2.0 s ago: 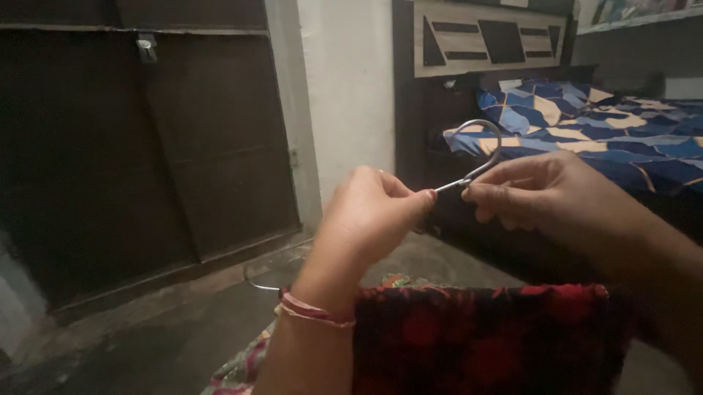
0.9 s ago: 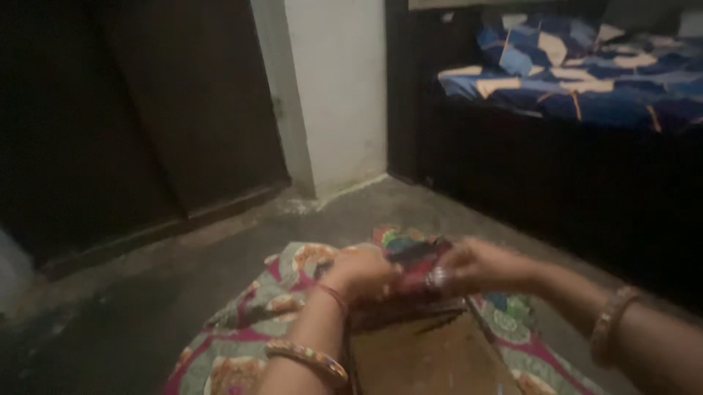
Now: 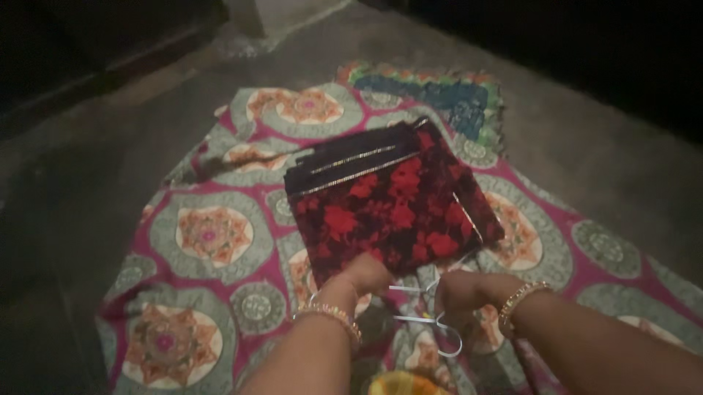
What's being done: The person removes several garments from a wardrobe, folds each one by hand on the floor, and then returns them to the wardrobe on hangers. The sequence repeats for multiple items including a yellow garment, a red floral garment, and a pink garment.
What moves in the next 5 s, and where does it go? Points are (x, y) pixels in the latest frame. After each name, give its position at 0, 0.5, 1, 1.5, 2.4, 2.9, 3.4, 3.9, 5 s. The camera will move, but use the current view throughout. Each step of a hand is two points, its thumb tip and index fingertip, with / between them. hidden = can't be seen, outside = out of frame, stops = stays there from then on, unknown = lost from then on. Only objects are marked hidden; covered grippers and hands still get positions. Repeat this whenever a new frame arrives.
red and black floral garment on a metal hanger: (390, 208) (396, 198) (507, 100) (507, 100) hidden hidden hidden hidden hidden
left hand: (380, 287)/(380, 285) (414, 217)/(412, 223) (466, 16)/(459, 26) outside unknown
right hand: (452, 322)/(444, 320) (446, 252)/(435, 247) (497, 35)/(479, 27) outside unknown

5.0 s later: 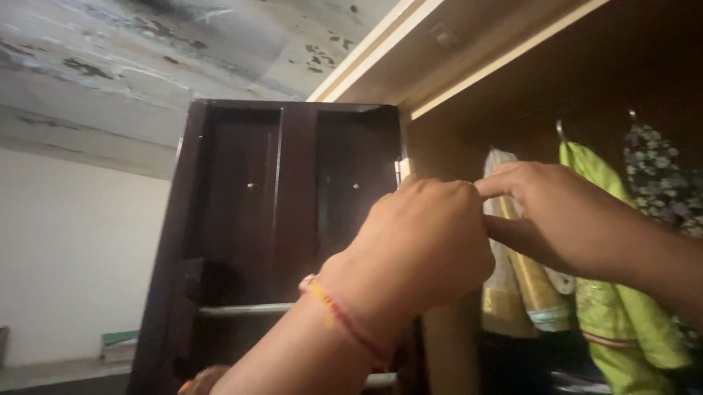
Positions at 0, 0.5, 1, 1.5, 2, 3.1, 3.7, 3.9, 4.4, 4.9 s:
left hand: (459, 242)/(456, 238) (506, 258)/(511, 232) (568, 251)/(572, 222) (668, 181)/(642, 165) outside outside outside outside outside outside
right hand: (454, 234)/(465, 204) (528, 236)/(531, 216) (589, 210)/(587, 205) (702, 166)/outside outside outside outside outside outside outside

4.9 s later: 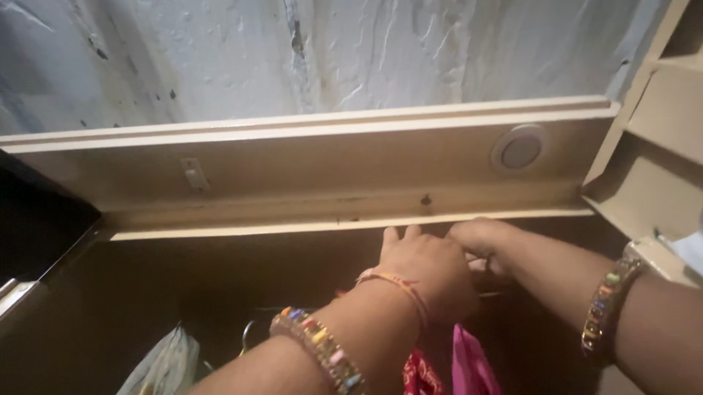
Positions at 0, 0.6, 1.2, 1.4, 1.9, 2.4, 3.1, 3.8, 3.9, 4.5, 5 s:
pink garment with red stripe on a metal hanger: (470, 364) (470, 364) (504, 392) outside (518, 392) (515, 393) outside outside outside outside outside
left hand: (460, 294)/(448, 273) (473, 299)/(451, 282) (462, 350)/(447, 314) (461, 343)/(446, 316) (447, 315)/(430, 302) (429, 317)/(421, 309) (420, 303)/(432, 317) (409, 333)/(416, 346) (403, 337)/(411, 349) (342, 333)/(349, 343) outside
right hand: (445, 251)/(449, 249) (441, 266)/(442, 271) (451, 281)/(449, 290) (463, 286)/(460, 297) (465, 270)/(457, 278) (455, 250)/(442, 250) (437, 296)/(422, 298) (383, 345)/(374, 343) (379, 359)/(372, 355) (318, 381)/(311, 387) outside

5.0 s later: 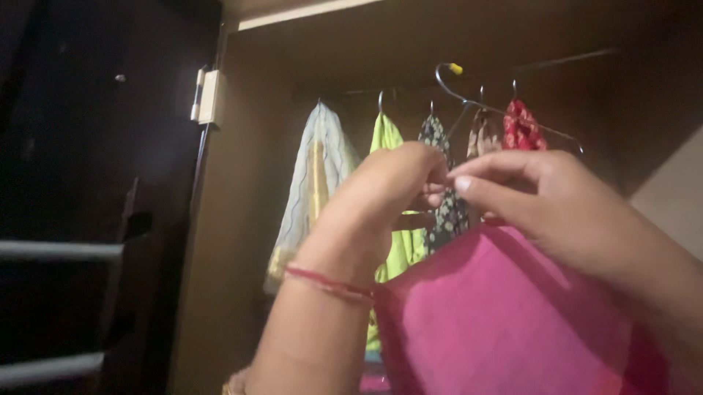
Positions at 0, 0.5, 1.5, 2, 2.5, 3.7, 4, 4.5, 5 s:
pink garment with red stripe on a metal hanger: (505, 318) outside outside hidden hidden hidden hidden hidden hidden
left hand: (439, 165)/(446, 177) (387, 316)/(377, 343) outside unknown
right hand: (468, 190)/(455, 187) (414, 288)/(398, 274) outside unknown

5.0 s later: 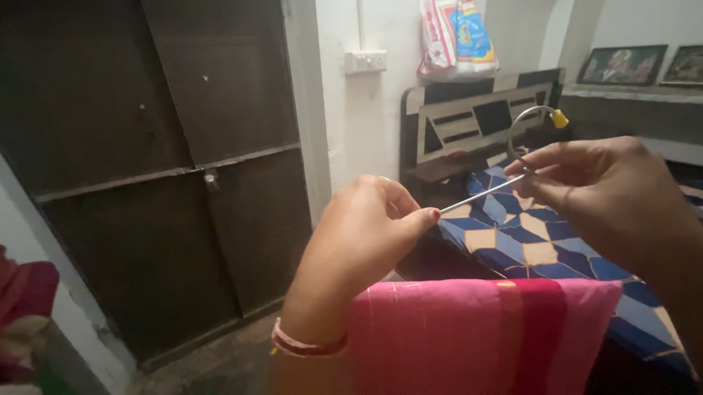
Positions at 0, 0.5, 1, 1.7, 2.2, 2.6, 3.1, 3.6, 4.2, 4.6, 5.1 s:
pink garment with red stripe on a metal hanger: (472, 340) (430, 345) (409, 329) (405, 335) (398, 345) (390, 360) (373, 391) outside outside outside (409, 356)
left hand: (431, 214)/(414, 223) (443, 228)/(427, 241) (419, 243)/(397, 257) (408, 291)/(395, 303) (401, 305)/(390, 316) (393, 316)/(384, 327) (387, 329)/(378, 337) (383, 334)/(368, 339) (379, 345)/(365, 345) (384, 350)/(374, 348) (390, 368)/(386, 366)
right hand: (521, 187)/(514, 176) (478, 216)/(478, 204) (459, 277)/(456, 261) (446, 301)/(448, 298) (434, 310)/(433, 305) (422, 317)/(423, 313) (433, 351)/(437, 333) (445, 394)/(440, 383) outside outside (472, 366)/(460, 350)

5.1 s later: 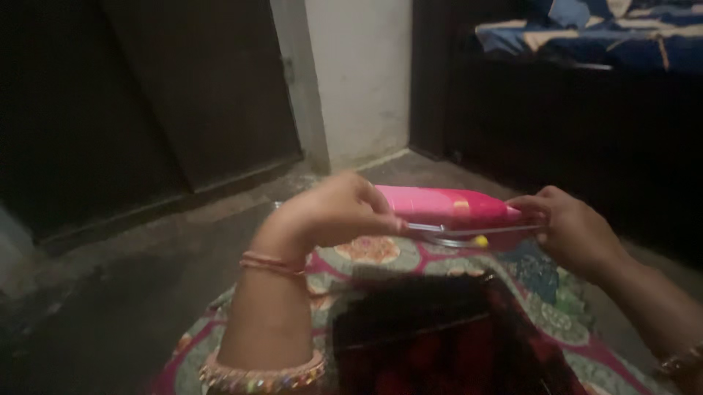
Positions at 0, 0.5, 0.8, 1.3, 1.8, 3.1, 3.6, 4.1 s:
pink garment with red stripe on a metal hanger: (439, 208) (408, 280) (408, 287) (409, 289) (456, 325) (456, 325) (456, 325) hidden
left hand: (401, 228)/(390, 229) (410, 352)/(403, 355) (412, 365)/(407, 369) (408, 335)/(403, 342) (431, 222)/(431, 215) (555, 88)/(538, 91) unknown
right hand: (538, 237)/(514, 216) (492, 334)/(480, 325) (463, 370)/(468, 368) (441, 369)/(446, 367) (431, 225)/(428, 217) (524, 119)/(507, 116) unknown

